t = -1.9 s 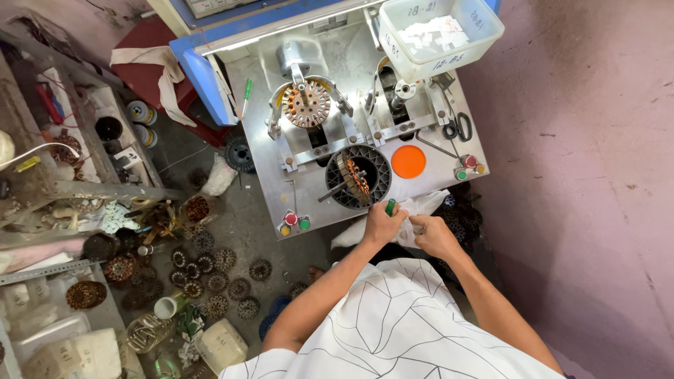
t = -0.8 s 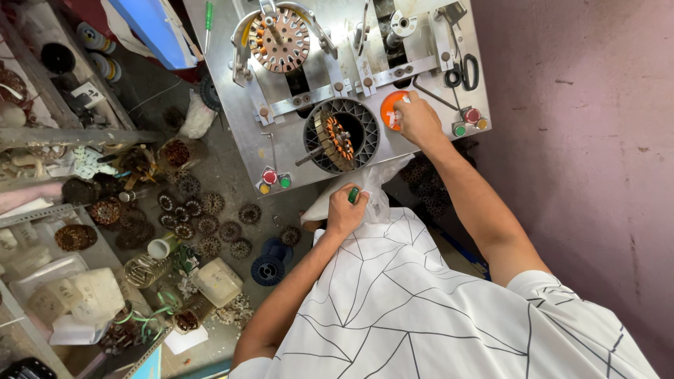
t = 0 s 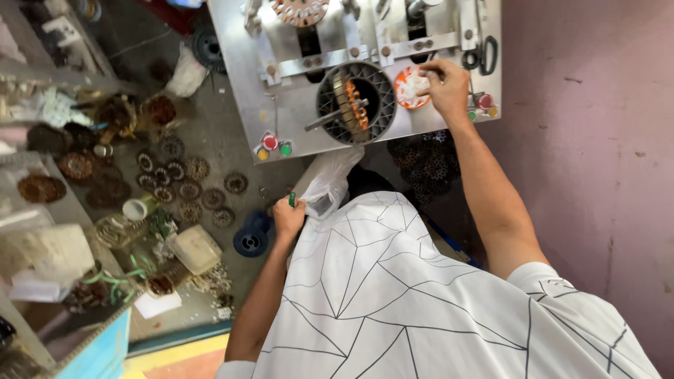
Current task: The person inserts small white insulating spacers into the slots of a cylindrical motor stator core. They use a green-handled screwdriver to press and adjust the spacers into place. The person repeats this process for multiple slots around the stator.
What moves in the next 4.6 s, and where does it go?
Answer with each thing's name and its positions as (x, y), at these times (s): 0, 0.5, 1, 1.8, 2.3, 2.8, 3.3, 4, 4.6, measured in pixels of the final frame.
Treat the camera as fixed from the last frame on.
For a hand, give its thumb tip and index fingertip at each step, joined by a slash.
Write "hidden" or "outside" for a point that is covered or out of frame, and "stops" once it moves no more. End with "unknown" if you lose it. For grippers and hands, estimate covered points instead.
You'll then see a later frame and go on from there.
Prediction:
green-handled screwdriver: (292, 200) (234, 213) (189, 253) (188, 225) (231, 174) (299, 142) (301, 58) (303, 48) (300, 39)
white plastic bag: (324, 181) (228, 208) (208, 239) (234, 142) stops
handful of white spacers: (413, 87) hidden hidden hidden (428, 82) stops
small white insulating spacer: hidden hidden hidden hidden hidden (373, 118) (413, 124) (426, 127) (433, 129)
left hand: (304, 199)/(296, 207) (238, 218)/(238, 218) (192, 246)/(195, 251) (200, 213)/(201, 214) (247, 153)/(250, 172) (332, 121)/(321, 111) (332, 65)/(284, 19) (333, 54)/(288, 19) (329, 44)/(283, 11)
right hand: (427, 71)/(421, 67) (459, 85)/(463, 76) unknown

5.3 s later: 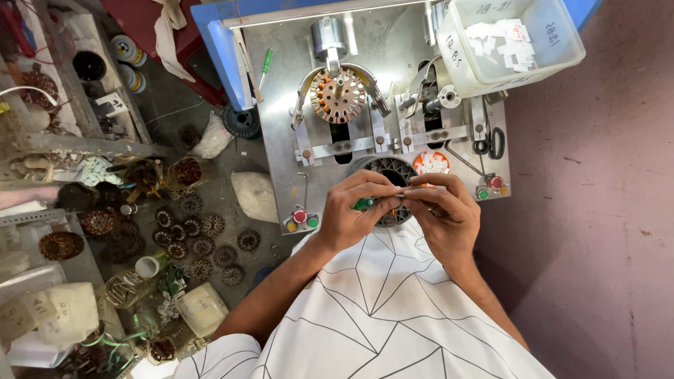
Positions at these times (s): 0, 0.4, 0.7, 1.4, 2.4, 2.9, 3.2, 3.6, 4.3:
green-handled screwdriver: (364, 203) (368, 213) (367, 209) (361, 206) (370, 178) (362, 169) stops
copper-wound motor stator with shaft: (369, 189) (369, 189) (369, 189) (369, 189) (364, 124) (364, 125) (364, 127) (358, 133) (354, 131)
small white insulating spacer: (402, 195) (394, 207) (392, 207) (387, 199) (394, 180) stops
left hand: (399, 202)/(396, 188) (386, 207)/(387, 199) (385, 209)/(385, 201) (384, 200)/(380, 190) (402, 196)/(386, 146) (381, 181)/(391, 157) stops
right hand: (408, 199)/(409, 191) (403, 205)/(403, 200) (399, 206)/(399, 201) (392, 200)/(393, 195) (396, 182)/(399, 177) (400, 183)/(403, 179) stops

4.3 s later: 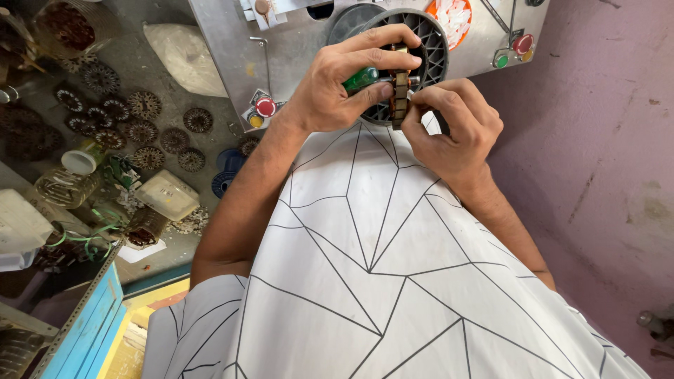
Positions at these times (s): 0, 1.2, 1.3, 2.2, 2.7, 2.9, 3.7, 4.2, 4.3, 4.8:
green-handled screwdriver: (360, 80) (356, 87) (357, 86) (352, 81) (349, 84) (348, 86) (351, 84) (353, 86) (351, 85) (416, 123)
copper-wound motor stator with shaft: (400, 87) (393, 92) (394, 92) (395, 96) (388, 103) (386, 105) (382, 105) (390, 103) (390, 103) (388, 65)
left hand: (395, 91)/(412, 64) (392, 96)/(401, 75) (391, 95)/(400, 75) (386, 109)/(402, 75) (384, 117)/(401, 77) (384, 117)/(401, 79) (381, 116)/(396, 76) (387, 115)/(403, 75) (387, 114)/(403, 73) (406, 136)/(425, 58)
right hand: (419, 98)/(420, 93) (412, 102)/(411, 91) (412, 100)/(412, 91) (414, 101)/(415, 92) (408, 104)/(413, 97) (405, 105)/(412, 96) (406, 94)/(409, 81) (411, 94)/(415, 82) (411, 95)/(414, 81) (427, 134)/(437, 98)

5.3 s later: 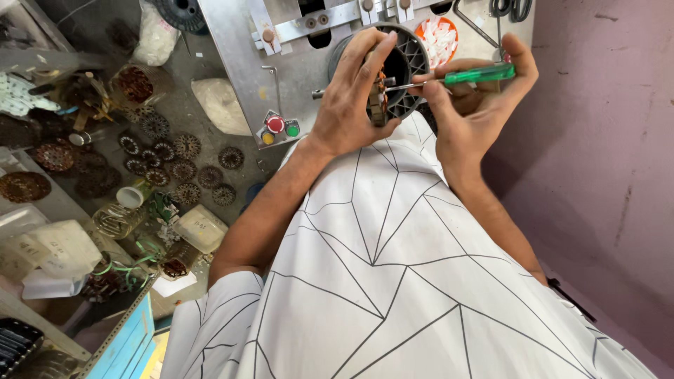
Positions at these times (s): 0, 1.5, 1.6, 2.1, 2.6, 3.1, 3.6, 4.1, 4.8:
green-handled screwdriver: (458, 78) (462, 76) (461, 67) (439, 51) (516, 45) (466, 47) (465, 68) (464, 106) (430, 120)
copper-wound motor stator with shaft: (377, 93) (384, 84) (384, 83) (387, 89) (389, 82) (392, 78) (400, 84) (385, 84) (385, 84)
small white insulating spacer: hidden hidden hidden hidden hidden hidden hidden (414, 86) (398, 109)
left hand: (400, 114)/(387, 34) (374, 93)/(393, 55) (376, 88)/(394, 56) (384, 93)/(394, 69) (380, 88)/(394, 55) (366, 69)/(384, 36) (376, 71)/(392, 40) (411, 91)/(408, 76) (393, 115)/(391, 103)
right hand: (427, 81)/(500, 43) (425, 71)/(477, 64) (426, 68)/(488, 54) (418, 66)/(454, 35) (480, 42)/(523, 24) (446, 49)/(456, 37) (445, 52)/(446, 45) (420, 88)/(431, 78) (408, 106)/(407, 101)

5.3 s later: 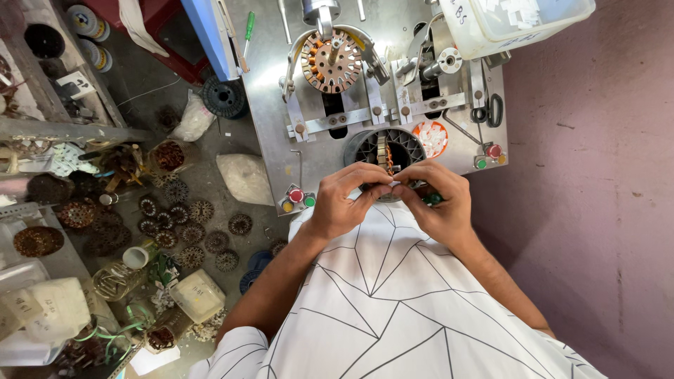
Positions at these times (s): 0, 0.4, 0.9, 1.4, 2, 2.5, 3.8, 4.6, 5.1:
green-handled screwdriver: (432, 198) (439, 193) (423, 198) (425, 182) (421, 174) (416, 181) (429, 169) (429, 164) (427, 162)
copper-wound motor stator with shaft: (384, 156) (383, 159) (377, 161) (373, 158) (370, 156) (367, 157) (361, 166) (347, 165) (349, 164)
small white insulating spacer: (394, 183) (403, 169) (396, 172) (395, 170) hidden hidden hidden hidden hidden
left hand: (389, 189)/(387, 179) (386, 178)/(384, 153) (384, 177)/(395, 152) (385, 169)/(393, 154) (385, 169)/(393, 156) (383, 168)/(391, 154) (389, 209)/(395, 158) stops
right hand: (396, 188)/(399, 177) (404, 175)/(410, 165) (399, 176)/(401, 170) (399, 174)/(400, 167) (400, 175)/(400, 166) (398, 176)/(398, 167) (399, 182)/(402, 177) (403, 176)/(406, 167) (400, 180)/(405, 172)

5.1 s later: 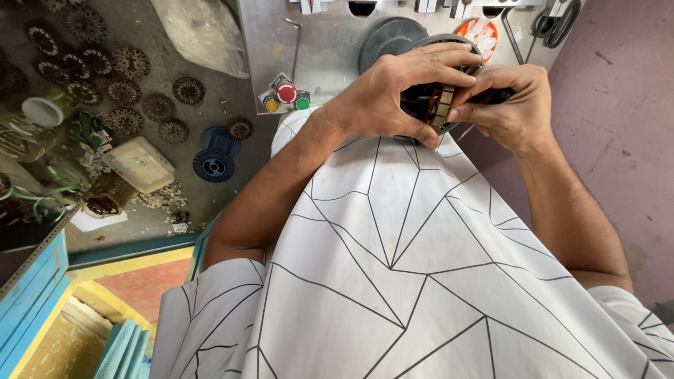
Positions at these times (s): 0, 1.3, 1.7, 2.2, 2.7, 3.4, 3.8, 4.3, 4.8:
green-handled screwdriver: (495, 96) (493, 100) (518, 101) (521, 116) (519, 115) (504, 112) (544, 116) (532, 119) (532, 138)
copper-wound motor stator with shaft: (440, 103) (439, 109) (434, 109) (439, 104) (440, 103) (440, 105) (454, 98) (446, 110) (454, 97)
left hand: (429, 151)/(469, 84) (434, 151)/(468, 90) (414, 103)/(447, 89) (425, 92)/(449, 81) (421, 91)/(450, 79) (422, 93)/(451, 81) (438, 136)/(481, 63) (439, 142)/(496, 67) (446, 135)/(492, 57)
right hand: (449, 112)/(459, 102) (443, 114)/(456, 99) (529, 100)/(553, 80) (493, 103)/(570, 101) (487, 106)/(581, 105) (470, 102)/(558, 102) (524, 105)/(595, 112) (518, 109)/(604, 103) (503, 125)/(602, 138)

